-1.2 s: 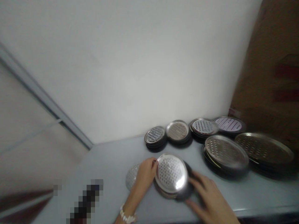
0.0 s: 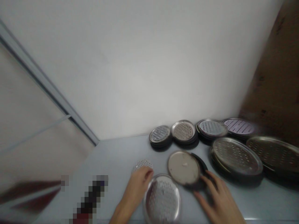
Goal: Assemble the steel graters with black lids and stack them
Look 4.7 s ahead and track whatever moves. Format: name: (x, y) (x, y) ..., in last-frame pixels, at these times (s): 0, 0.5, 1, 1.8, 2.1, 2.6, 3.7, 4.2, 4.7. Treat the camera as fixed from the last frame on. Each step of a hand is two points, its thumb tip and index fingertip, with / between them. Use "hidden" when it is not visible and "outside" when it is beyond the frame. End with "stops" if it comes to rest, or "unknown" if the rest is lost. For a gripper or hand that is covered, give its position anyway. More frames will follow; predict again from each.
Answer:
small perforated steel disc: (143, 168) (143, 168) (143, 168) (143, 168) (143, 168) (143, 168) (143, 171) (141, 169) (164, 190)
plain steel round plate: (184, 168) (183, 167) (155, 161) (118, 177) (113, 178) (123, 174) (164, 193) stops
black round lid: (199, 174) (198, 174) (191, 170) stops
left hand: (152, 172)/(155, 175) (169, 157)/(172, 152) (142, 156)/(146, 152) (105, 182)/(104, 179) (98, 192)/(100, 184) (110, 182)/(105, 177) (141, 179)/(142, 172) (140, 177)/(139, 169) (159, 207)/(163, 190)

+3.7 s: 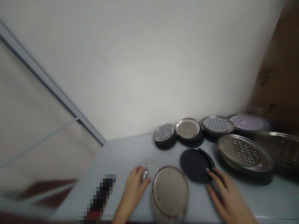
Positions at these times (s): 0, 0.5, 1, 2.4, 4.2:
small perforated steel disc: (149, 169) (147, 167) (171, 187) (152, 163) hidden
rimmed steel grater plate: (168, 210) (168, 210) (168, 210) (168, 210) (156, 180)
plain steel round plate: (171, 190) (171, 190) (172, 190) (152, 164) (154, 163)
left hand: (147, 177)/(148, 170) (146, 174)/(145, 168) (166, 204)/(169, 187) (155, 178)/(150, 151) (153, 176)/(154, 170)

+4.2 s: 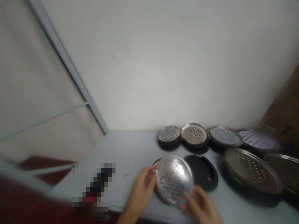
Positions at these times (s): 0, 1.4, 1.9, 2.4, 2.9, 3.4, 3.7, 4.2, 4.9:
rimmed steel grater plate: (173, 180) (166, 179) (165, 180) (161, 178) (161, 178) (172, 179) (175, 180) (176, 179) (177, 178)
black round lid: (202, 173) (202, 173) (202, 173) (200, 170) (192, 175) (187, 181) (185, 183) stops
left hand: (155, 174)/(156, 168) (156, 163)/(158, 164) (157, 163)/(157, 162) (154, 161)/(154, 165) (151, 158)/(152, 165) (162, 168)/(160, 158) (166, 171)/(162, 159) (165, 204)/(165, 164) (163, 198)/(163, 163)

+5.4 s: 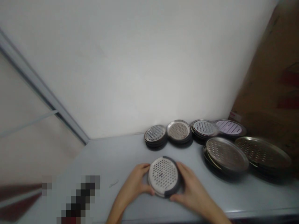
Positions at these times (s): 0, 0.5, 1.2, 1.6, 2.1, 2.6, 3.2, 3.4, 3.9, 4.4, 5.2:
black round lid: (173, 179) (169, 171) stops
small thin metal clip: (114, 184) (114, 184) (114, 184) (119, 183) (125, 181) (171, 189) (181, 181) (180, 182) (178, 184) (171, 190) (179, 187)
left hand: (157, 200)/(156, 167) (153, 176)/(154, 176) (155, 171)/(158, 195) (111, 184)/(115, 178) (122, 186)/(124, 185) (161, 190)/(162, 188) (123, 189)/(126, 189) (123, 191)/(127, 190) (132, 182)/(138, 179) (169, 187)/(173, 186) (179, 186)/(179, 185)
right hand: (173, 199)/(175, 163) (181, 177)/(182, 163) (183, 172)/(182, 160) (181, 174)/(181, 162) (181, 175)/(179, 170) (174, 183)/(176, 189) (184, 174)/(185, 177) (184, 174)/(184, 176) (179, 179)/(179, 176) (173, 190)/(173, 189) (179, 186)/(179, 187)

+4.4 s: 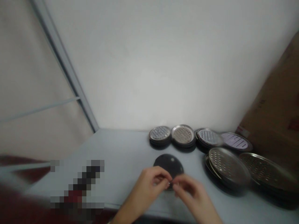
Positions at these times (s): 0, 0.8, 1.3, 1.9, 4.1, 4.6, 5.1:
small thin metal clip: (171, 184) (179, 181) (180, 183) (178, 180) (188, 166) (187, 164) (181, 182)
left hand: (169, 181)/(172, 182) (178, 182)/(179, 181) (178, 186)/(181, 190) (174, 185)/(179, 191) outside unknown
right hand: (173, 184)/(172, 185) (179, 181)/(179, 183) (180, 181)/(180, 187) (178, 180)/(178, 187) (191, 165)/(192, 165) (191, 166)/(188, 165) (182, 182)/(176, 178)

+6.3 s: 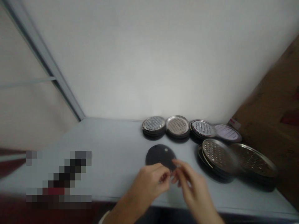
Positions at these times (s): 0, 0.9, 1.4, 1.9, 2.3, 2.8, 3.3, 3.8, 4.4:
left hand: (163, 177)/(169, 181) (165, 171)/(168, 177) (172, 176)/(176, 179) (172, 185)/(171, 187) (169, 180)/(172, 185) (170, 187)/(168, 190) (171, 180)/(173, 186) (169, 176)/(170, 180) (168, 175)/(170, 177)
right hand: (177, 172)/(172, 162) (175, 179)/(171, 183) (182, 170)/(180, 176) (175, 174)/(172, 177) (174, 174)/(174, 182) (174, 173)/(173, 183) (175, 172)/(174, 181) (175, 173)/(173, 182) (163, 182)/(163, 169)

